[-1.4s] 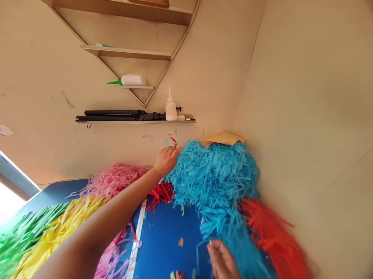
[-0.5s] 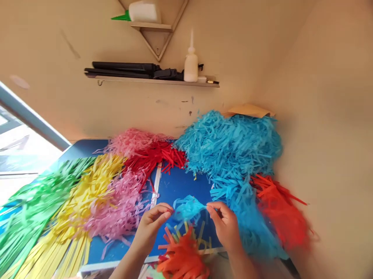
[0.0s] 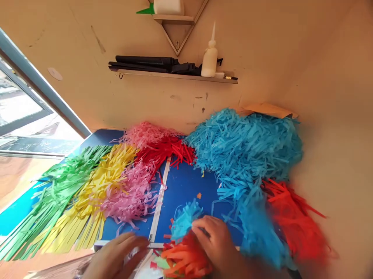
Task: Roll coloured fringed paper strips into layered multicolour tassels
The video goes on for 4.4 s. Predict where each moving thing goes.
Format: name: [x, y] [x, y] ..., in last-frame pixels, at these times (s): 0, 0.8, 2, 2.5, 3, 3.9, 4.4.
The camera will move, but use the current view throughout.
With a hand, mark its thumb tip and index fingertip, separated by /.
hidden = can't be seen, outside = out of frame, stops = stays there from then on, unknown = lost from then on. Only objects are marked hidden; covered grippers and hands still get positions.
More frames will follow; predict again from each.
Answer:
blue paper tassel: [186, 219] [193, 233] [190, 245] [180, 234] hidden hidden hidden
multicolour tassel bunch: [185, 257] [185, 257] [185, 257] [197, 254] [191, 234] stops
left hand: [160, 256]/[162, 241] [201, 217]/[199, 215] [204, 219]/[203, 220] [209, 251]/[212, 251] [178, 175]/[177, 177] [170, 148]/[172, 148] [173, 150]/[173, 152]
right hand: [196, 227]/[193, 230] [204, 216]/[204, 223] [206, 219]/[203, 204] [255, 217]/[250, 219] unknown

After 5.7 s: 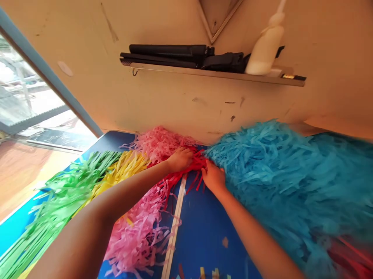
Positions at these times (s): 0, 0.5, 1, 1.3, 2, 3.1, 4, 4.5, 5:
red fringed paper strip: hidden hidden hidden hidden hidden hidden [183, 161] [193, 163] [212, 247]
left hand: [191, 163]/[189, 164] [193, 170]/[193, 164] [187, 169]/[189, 163] [187, 167]/[188, 163] [192, 163]/[189, 163] [192, 164]/[188, 160] [174, 145]/[177, 144] [178, 171]/[180, 172] [187, 278]/[202, 273]
right hand: [203, 169]/[205, 161] [206, 169]/[208, 161] [205, 169]/[206, 162] [200, 169]/[201, 163] [200, 169]/[200, 165] [193, 152]/[194, 159] [181, 177]/[184, 164] [176, 222]/[171, 203] [210, 230]/[194, 217]

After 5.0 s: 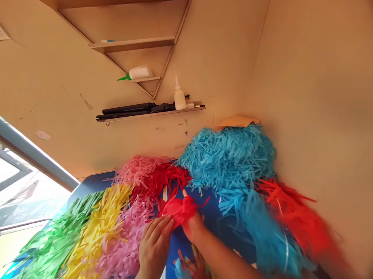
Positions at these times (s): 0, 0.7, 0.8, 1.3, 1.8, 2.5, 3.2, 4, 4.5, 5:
red fringed paper strip: [181, 209] [199, 220] [196, 219] [193, 217] [192, 217] [197, 212] [195, 223] [203, 216] [185, 219] [200, 218]
red fringed paper strip: hidden hidden hidden hidden hidden hidden [168, 215] [167, 179] stops
left hand: [167, 230]/[175, 222] [193, 236]/[202, 225] [184, 232]/[193, 221] [193, 234]/[197, 229] [189, 223]/[189, 228] [197, 225]/[185, 229] [166, 194]/[156, 202] [191, 218]/[198, 202] [168, 221]/[177, 209] [181, 233]/[189, 222]
right hand: [177, 200]/[169, 201] [211, 234]/[204, 235] [213, 228]/[207, 231] [211, 222]/[206, 224] [193, 233]/[191, 227] [198, 223]/[200, 233] [209, 218]/[210, 224] [212, 220]/[214, 225] unknown

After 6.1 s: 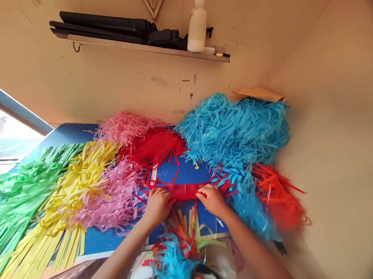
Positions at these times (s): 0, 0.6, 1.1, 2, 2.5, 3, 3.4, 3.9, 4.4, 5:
red fringed paper strip: [185, 191] [181, 187] [185, 188] [188, 188] [188, 187] [186, 184] [185, 184] [184, 183] stops
left hand: [172, 197]/[175, 198] [150, 194]/[155, 181] [178, 186]/[175, 188] [179, 187]/[181, 185] [178, 190]/[182, 192] [178, 185]/[177, 187] [177, 181]/[172, 187] [179, 188]/[181, 187] [177, 183]/[178, 184] [175, 179]/[172, 183]
right hand: [197, 194]/[196, 196] [196, 193]/[195, 193] [196, 184]/[198, 190] [197, 182]/[199, 180] [200, 192]/[193, 188] [197, 184]/[197, 187] [196, 181]/[199, 185] [188, 186]/[189, 187] [186, 186]/[186, 183] [194, 178]/[197, 181]

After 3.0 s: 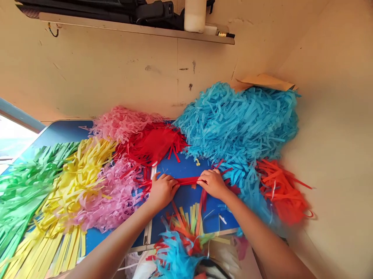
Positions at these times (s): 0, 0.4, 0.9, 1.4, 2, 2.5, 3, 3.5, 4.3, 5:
red fringed paper strip: [188, 181] [187, 182] [185, 180] [183, 179] [185, 179] [184, 179] [184, 178] [186, 182] [190, 179] [197, 215]
left hand: [179, 183]/[178, 185] [178, 179]/[173, 184] [181, 186]/[182, 185] [178, 181]/[180, 182] [175, 177]/[173, 180] [177, 180]/[179, 183] [180, 179]/[180, 181] [176, 183]/[176, 185] [181, 182]/[185, 183] [182, 202]/[192, 202]
right hand: [199, 181]/[199, 184] [197, 177]/[201, 182] [190, 184]/[190, 184] [187, 183]/[187, 180] [196, 174]/[198, 178] [190, 179]/[190, 181] [188, 178]/[189, 178] [197, 179]/[197, 181] [197, 177]/[197, 177] [190, 198]/[190, 208]

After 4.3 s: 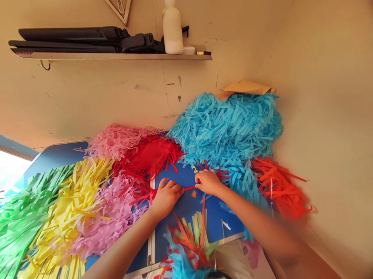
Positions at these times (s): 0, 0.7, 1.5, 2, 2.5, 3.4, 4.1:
red fringed paper strip: [189, 188] [197, 225] [179, 241] [162, 245] [195, 251] [197, 257] [199, 245]
left hand: [181, 193]/[185, 193] [181, 214]/[191, 212] [171, 218]/[173, 218] [165, 211]/[165, 214] [196, 222]/[199, 226] [205, 235]/[202, 233] [211, 236]/[210, 236]
right hand: [196, 185]/[196, 185] [189, 209]/[191, 219] [193, 189]/[190, 190] [202, 167]/[198, 169] [202, 223]/[206, 221] [207, 232]/[206, 229] [212, 231]/[211, 234]

